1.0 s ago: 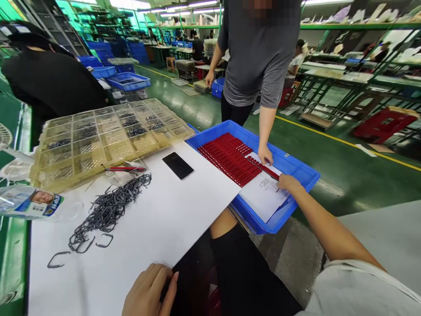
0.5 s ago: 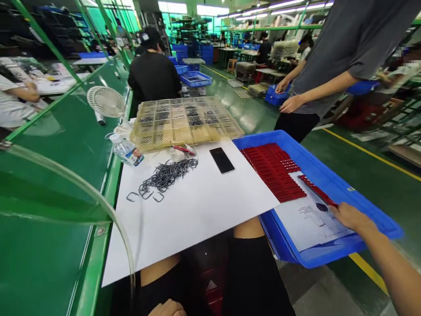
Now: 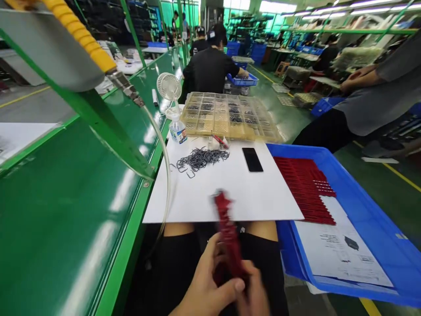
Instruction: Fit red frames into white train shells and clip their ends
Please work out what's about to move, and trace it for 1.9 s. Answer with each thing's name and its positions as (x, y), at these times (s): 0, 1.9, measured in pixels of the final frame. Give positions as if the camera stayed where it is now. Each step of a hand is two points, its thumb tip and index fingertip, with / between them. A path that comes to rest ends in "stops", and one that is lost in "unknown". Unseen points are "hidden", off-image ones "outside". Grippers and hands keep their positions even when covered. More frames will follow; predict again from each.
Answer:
left hand: (234, 281)/(224, 238) (187, 262)/(174, 261)

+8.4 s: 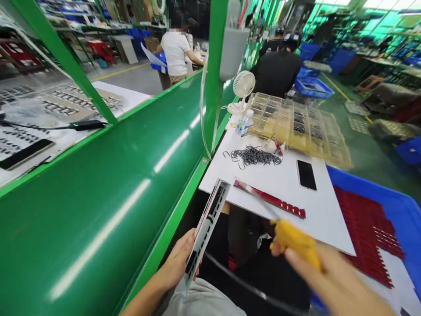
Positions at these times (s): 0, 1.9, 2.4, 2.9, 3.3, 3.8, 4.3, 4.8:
white train shell: (206, 233) (222, 210) (235, 210) (263, 245) (286, 243) (285, 196) (282, 198) (279, 198)
yellow air blow gun: (296, 243) hidden (271, 59) hidden hidden hidden hidden hidden
left hand: (194, 234)/(206, 240) (208, 216)/(217, 215) (223, 225)/(223, 223) (230, 253)/(231, 236) (240, 227)/(244, 219) (254, 186)/(249, 182) (254, 185)/(246, 182) (249, 186)/(241, 186)

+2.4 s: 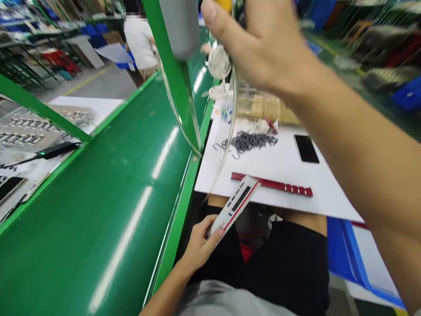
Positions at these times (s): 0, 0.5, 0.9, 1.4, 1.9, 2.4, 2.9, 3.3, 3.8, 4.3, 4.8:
white train shell: (232, 209) (269, 238) (292, 233) (282, 181) (279, 183) (276, 183) (278, 208) (280, 235) (282, 239) (274, 247) (233, 237)
left hand: (221, 230)/(222, 226) (236, 255)/(235, 236) (241, 227)/(243, 217) (247, 179)/(241, 174) (248, 177)/(239, 175) (243, 178)/(235, 179) (241, 206)/(239, 195) (224, 220)/(229, 207) (223, 229)/(237, 213) (243, 245)/(246, 224) (255, 238)/(240, 232)
right hand: (203, 20)/outside (297, 235)/(298, 222) (332, 245)/(333, 228) (319, 193)/(316, 180) (316, 193)/(308, 182) (310, 195)/(304, 181) (345, 209)/(323, 201) (361, 287)/(347, 247) (353, 281)/(340, 250) (283, 263)/(279, 245) (248, 257)/(246, 249)

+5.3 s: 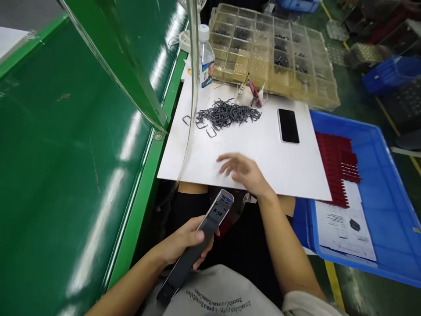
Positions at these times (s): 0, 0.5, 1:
white train shell: (195, 248) (193, 235) (196, 231)
gray U-shaped clip: (211, 133) (219, 143) (239, 165)
left hand: (207, 235)/(215, 237) (209, 231)/(211, 228) (216, 223)/(215, 222)
right hand: (223, 178)/(216, 159) (222, 142)/(222, 145) (251, 136)/(239, 140)

